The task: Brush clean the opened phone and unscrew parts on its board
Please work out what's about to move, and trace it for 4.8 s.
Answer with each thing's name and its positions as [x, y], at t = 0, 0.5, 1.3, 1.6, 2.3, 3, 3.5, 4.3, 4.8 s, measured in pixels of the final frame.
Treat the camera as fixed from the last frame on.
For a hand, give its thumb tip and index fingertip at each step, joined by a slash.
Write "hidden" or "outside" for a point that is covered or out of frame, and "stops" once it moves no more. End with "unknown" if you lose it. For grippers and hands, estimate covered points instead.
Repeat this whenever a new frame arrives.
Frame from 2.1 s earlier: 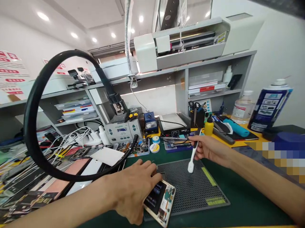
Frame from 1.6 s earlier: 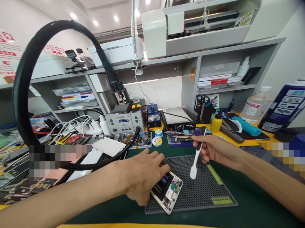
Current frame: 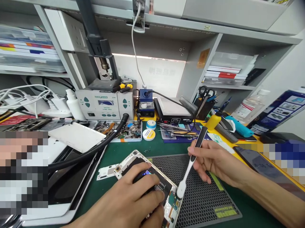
white and black toothbrush: [192, 162] [192, 163] [191, 163] [189, 166] [186, 167] [186, 169] [187, 162] [189, 163] [191, 161]
left hand: [167, 213]/[171, 217] [168, 208]/[170, 215] [163, 217]/[169, 213] [161, 218]/[168, 214] [163, 221]/[169, 217] outside/[166, 219] outside/[170, 218] [163, 226]/[170, 218] [162, 227]/[169, 218]
right hand: [187, 150]/[197, 156] [187, 154]/[194, 159] [186, 156]/[195, 166] [184, 158]/[192, 169] [183, 159]/[190, 171] [183, 161]/[189, 166] [183, 155]/[191, 172] [186, 158]/[193, 170] [186, 153]/[194, 165]

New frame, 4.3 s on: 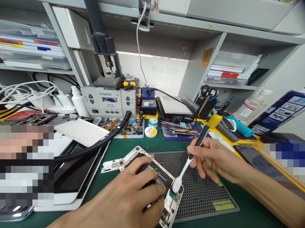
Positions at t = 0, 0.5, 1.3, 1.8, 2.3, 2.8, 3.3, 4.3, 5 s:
white and black toothbrush: [190, 159] [192, 157] [189, 161] [187, 165] [187, 170] [191, 165] [194, 159] [228, 143] [235, 213]
left hand: [165, 214]/[171, 208] [164, 216]/[170, 208] [167, 210]/[172, 204] [167, 217]/[171, 207] [165, 214]/[173, 207] [162, 209]/[172, 206] [163, 207]/[175, 208] [156, 204]/[171, 219] [167, 225]/[170, 202]
right hand: [187, 154]/[194, 166] [187, 150]/[194, 161] [186, 154]/[193, 167] [184, 159]/[189, 168] [186, 159]/[191, 167] [188, 156]/[194, 165] [190, 156]/[197, 164] [227, 154]/[209, 138] [245, 214]/[225, 194]

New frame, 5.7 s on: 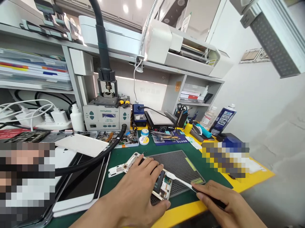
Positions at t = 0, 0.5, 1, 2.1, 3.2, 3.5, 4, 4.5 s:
white and black toothbrush: [195, 189] [195, 187] [193, 189] [193, 181] [195, 184] [194, 181] [194, 188] [193, 187]
right hand: [197, 194]/[187, 188] [196, 192]/[188, 185] [194, 192]/[187, 185] [197, 187]/[188, 178] [196, 188]/[188, 180] [197, 188]/[188, 180] [196, 192]/[188, 185] [195, 192]/[188, 183]

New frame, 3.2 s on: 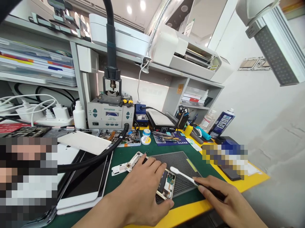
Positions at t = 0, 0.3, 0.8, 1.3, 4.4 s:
white and black toothbrush: [196, 184] [196, 181] [196, 187] [195, 187] [193, 192]
right hand: [198, 188]/[189, 180] [199, 187]/[190, 180] [198, 192]/[189, 185] [197, 191]/[190, 183] [198, 200]/[187, 188]

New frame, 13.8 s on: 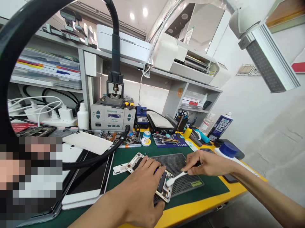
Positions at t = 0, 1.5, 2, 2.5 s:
opened gold smartphone: [151, 175] [152, 176] [156, 174] [158, 173]
white and black toothbrush: [184, 173] [180, 155] [167, 146] [178, 154]
left hand: [164, 204]/[167, 168] [161, 204]/[166, 166] [133, 174]/[135, 174] [151, 167]/[148, 175]
right hand: [186, 176]/[181, 178] [182, 156]/[178, 161] [169, 155]/[167, 162] [175, 161]/[169, 163]

